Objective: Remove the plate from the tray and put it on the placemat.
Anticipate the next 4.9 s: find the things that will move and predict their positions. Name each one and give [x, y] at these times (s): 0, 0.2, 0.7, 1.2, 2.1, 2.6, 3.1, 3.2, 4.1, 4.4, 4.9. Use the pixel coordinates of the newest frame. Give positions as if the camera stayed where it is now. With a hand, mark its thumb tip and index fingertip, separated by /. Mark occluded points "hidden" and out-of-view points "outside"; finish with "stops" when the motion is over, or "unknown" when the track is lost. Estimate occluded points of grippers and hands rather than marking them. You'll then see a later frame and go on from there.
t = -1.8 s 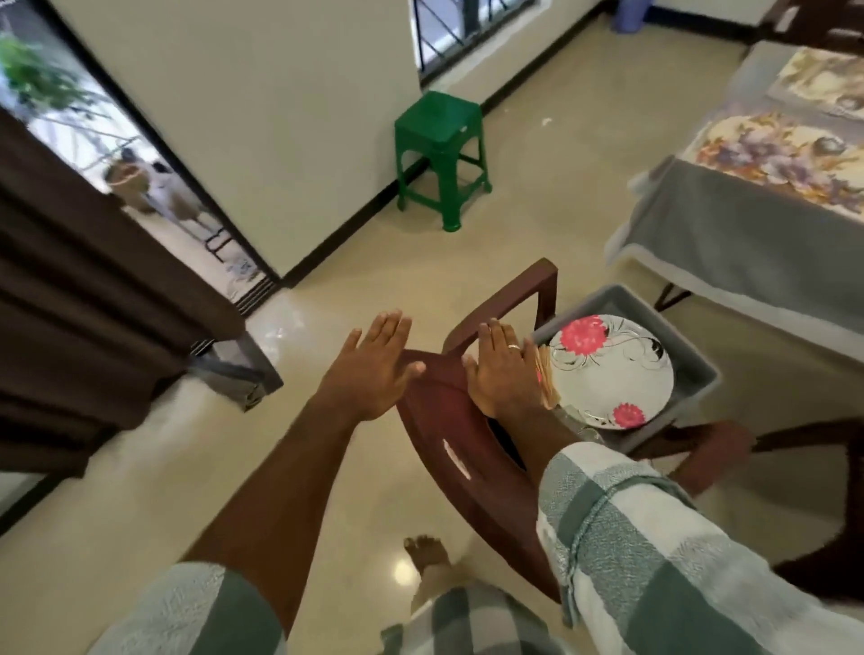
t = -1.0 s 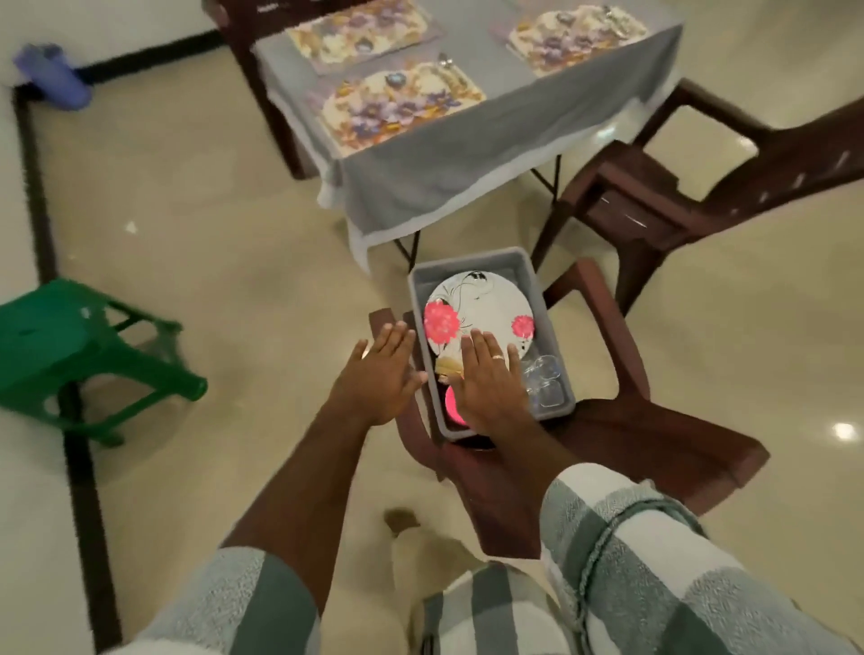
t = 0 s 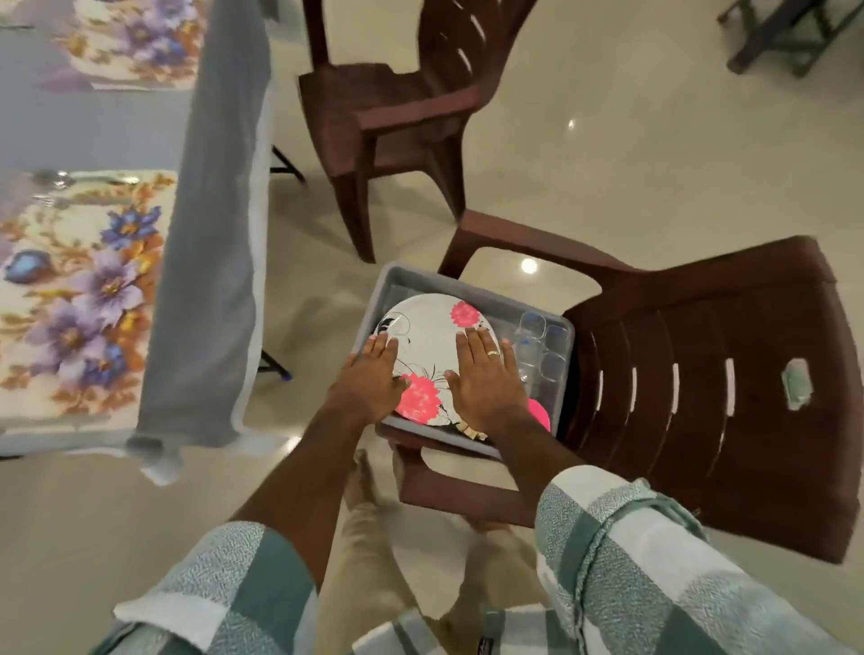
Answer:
white plate with pink flowers and black swirls: [432, 351] [432, 351] [432, 351] [430, 356] [430, 349] [348, 339] outside outside outside outside outside
left hand: [408, 373]/[392, 332] [398, 373]/[389, 334] [393, 372]/[382, 371] [394, 367]/[368, 370] [366, 369]/[362, 349] [249, 353]/[247, 343] outside outside outside outside outside
right hand: [449, 369]/[463, 331] [440, 367]/[458, 333] [468, 352]/[483, 324] [478, 345]/[495, 320] [487, 327]/[493, 311] [414, 282]/[411, 274] [45, 289]/[43, 276] outside outside outside outside

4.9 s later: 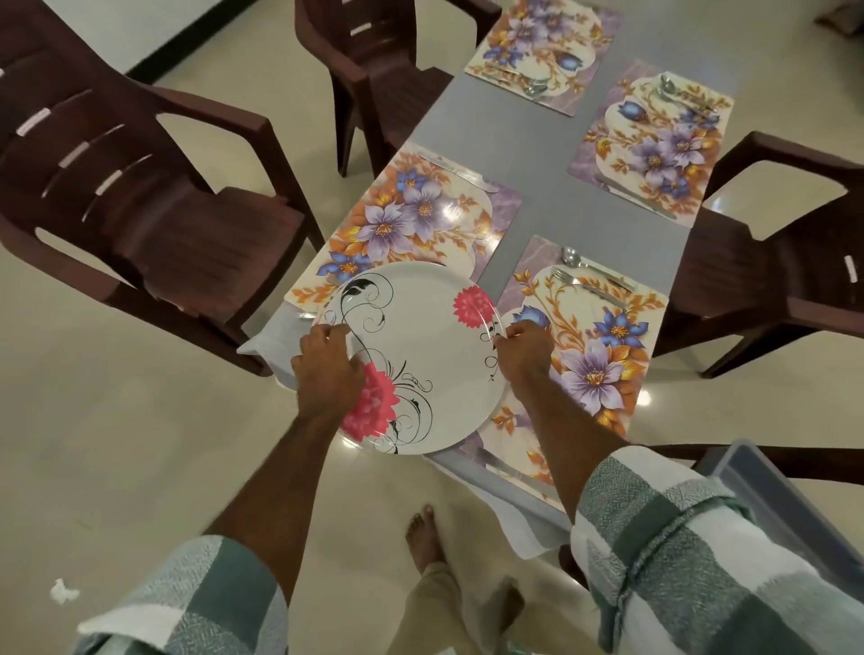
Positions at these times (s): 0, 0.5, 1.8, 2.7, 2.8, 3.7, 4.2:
white plate with pink flowers and black swirls: [410, 358] [491, 350] [577, 380] [579, 379] [579, 379] [593, 374] [593, 374]
white plate with red roses: hidden [336, 350] [336, 350] [336, 350] [336, 350] [361, 350] [397, 362]
left hand: [357, 358]/[347, 334] [430, 363]/[415, 343] [509, 442]/[510, 411] [525, 445]/[516, 409] [526, 444]/[515, 408] [433, 413]/[406, 390] [337, 371]/[305, 368]
right hand: [494, 338]/[501, 338] [570, 325]/[576, 320] [655, 369]/[659, 351] [606, 403]/[604, 361] [607, 403]/[604, 361] [506, 372]/[506, 363] [476, 350]/[489, 333]

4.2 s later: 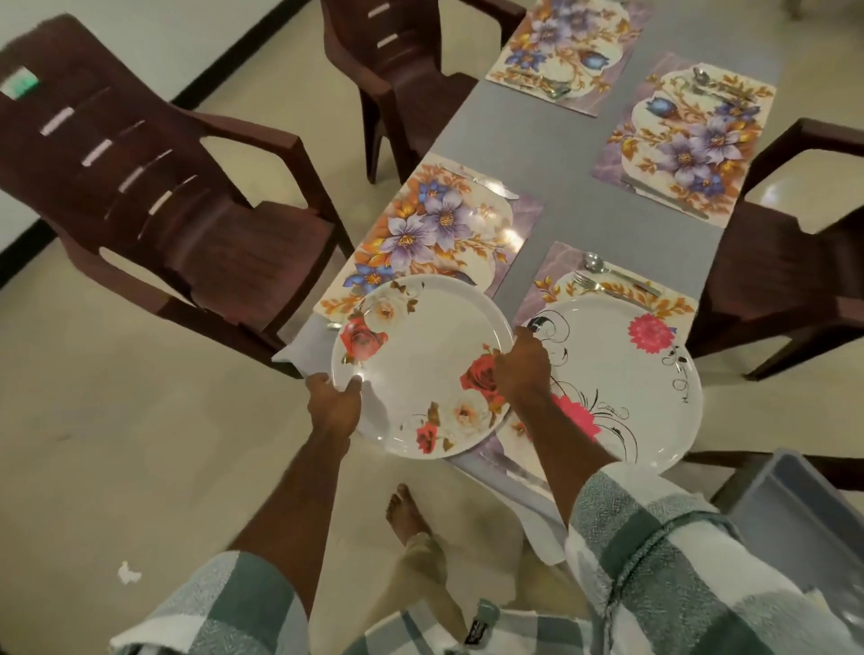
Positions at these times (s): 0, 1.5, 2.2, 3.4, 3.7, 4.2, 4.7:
white plate with pink flowers and black swirls: [614, 384] [586, 379] [579, 378] [591, 375] stops
white plate with red roses: [423, 366] [378, 369] [381, 364] [399, 361] [374, 358] [412, 299] [457, 265]
white plate with red roses: hidden hidden hidden hidden hidden [302, 334] [260, 302]
left hand: [360, 379]/[331, 376] [312, 376]/[312, 379] [307, 362]/[310, 366] [313, 352]/[318, 358] [251, 340]/[278, 355] [245, 298]/[262, 311] [166, 289]/[182, 303]
right hand: [495, 359]/[508, 341] [515, 401]/[531, 363] [542, 390]/[564, 359] [479, 356]/[501, 353] [453, 343]/[462, 344] [488, 274]/[493, 276] [521, 269]/[528, 271]

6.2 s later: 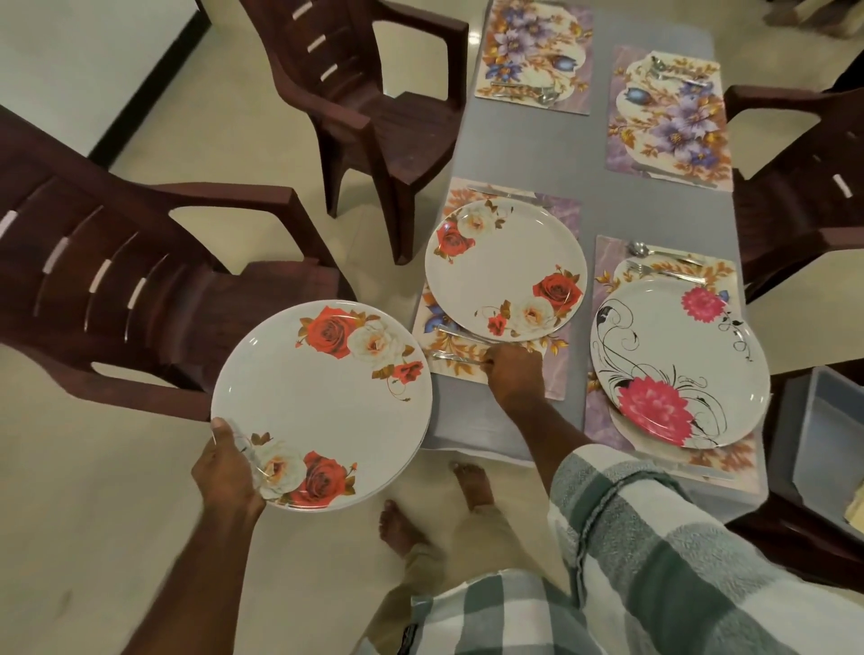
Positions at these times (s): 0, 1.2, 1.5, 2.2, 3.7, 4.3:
white plate with red roses: [321, 404] outside outside outside outside outside
left hand: [223, 417]/[245, 423] outside outside outside outside outside
right hand: [489, 361]/[490, 364] outside outside outside outside outside

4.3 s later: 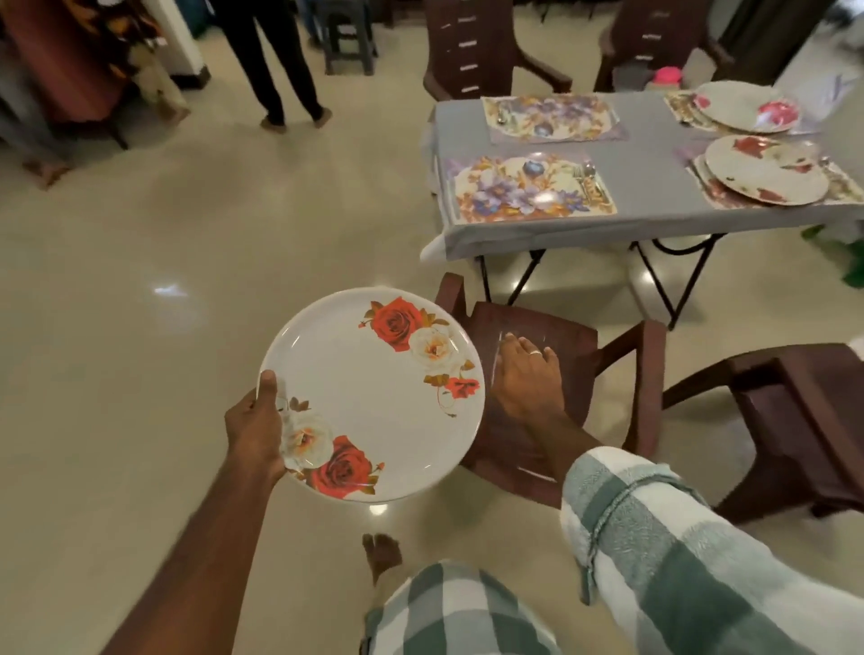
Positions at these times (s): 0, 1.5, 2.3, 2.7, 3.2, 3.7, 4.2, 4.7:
white plate with red roses: [371, 393] [446, 130] [460, 127] [461, 127] [479, 138] [525, 193] [524, 203] [523, 193]
left hand: [275, 373]/[288, 383] [414, 94]/[418, 100] [454, 96]/[453, 101] [455, 98]/[458, 98] [492, 89]/[491, 93] [507, 143]/[516, 142] [502, 157]/[515, 154] [495, 159]/[510, 154]
right hand: [504, 360]/[507, 344] [490, 142]/[491, 143] [475, 134]/[478, 137] [481, 134]/[484, 139] [495, 146]/[497, 144] [534, 204]/[531, 205] [529, 219]/[531, 226] [497, 185]/[527, 187]

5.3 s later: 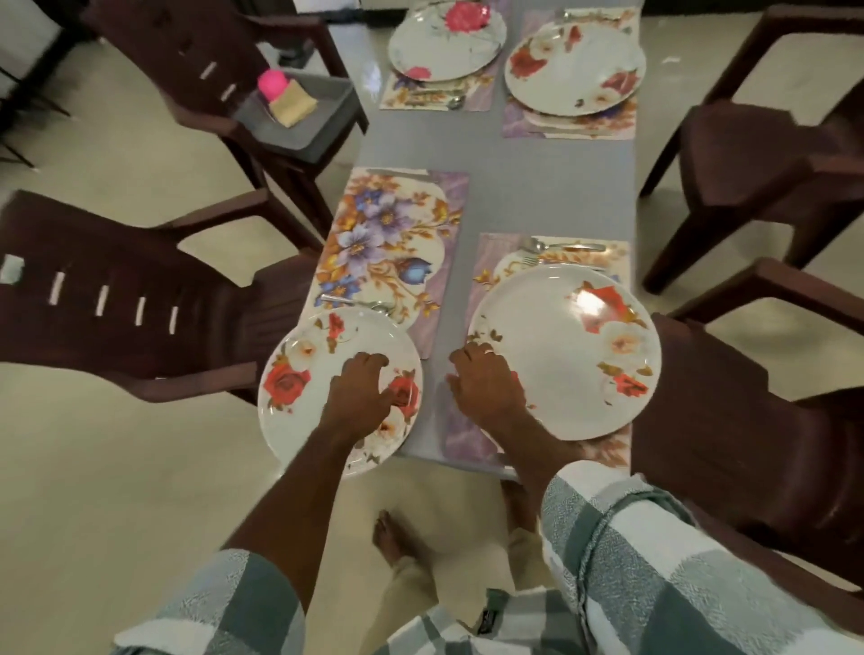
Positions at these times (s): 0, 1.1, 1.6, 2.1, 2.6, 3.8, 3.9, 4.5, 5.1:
white plate with red roses: [339, 389] [344, 371] [380, 239] [390, 233] [382, 225] stops
metal spoon: [367, 305] [367, 305] [367, 305] [367, 305] [355, 308] [370, 328] [370, 328] [370, 328] hidden
left hand: [394, 388]/[383, 362] [262, 335]/[268, 323] [315, 271]/[317, 261] [330, 268]/[330, 257] [326, 278]/[328, 271] [329, 281]/[330, 271] [325, 278]/[330, 264] [331, 263]/[331, 246] [166, 281]/[152, 251]
right hand: [455, 389]/[459, 372] [409, 381]/[408, 383] [440, 262]/[437, 263] [443, 255]/[452, 257] [387, 287]/[393, 289] [416, 280]/[433, 281] [424, 271]/[443, 273] [420, 269]/[442, 252] [224, 266]/[238, 236]

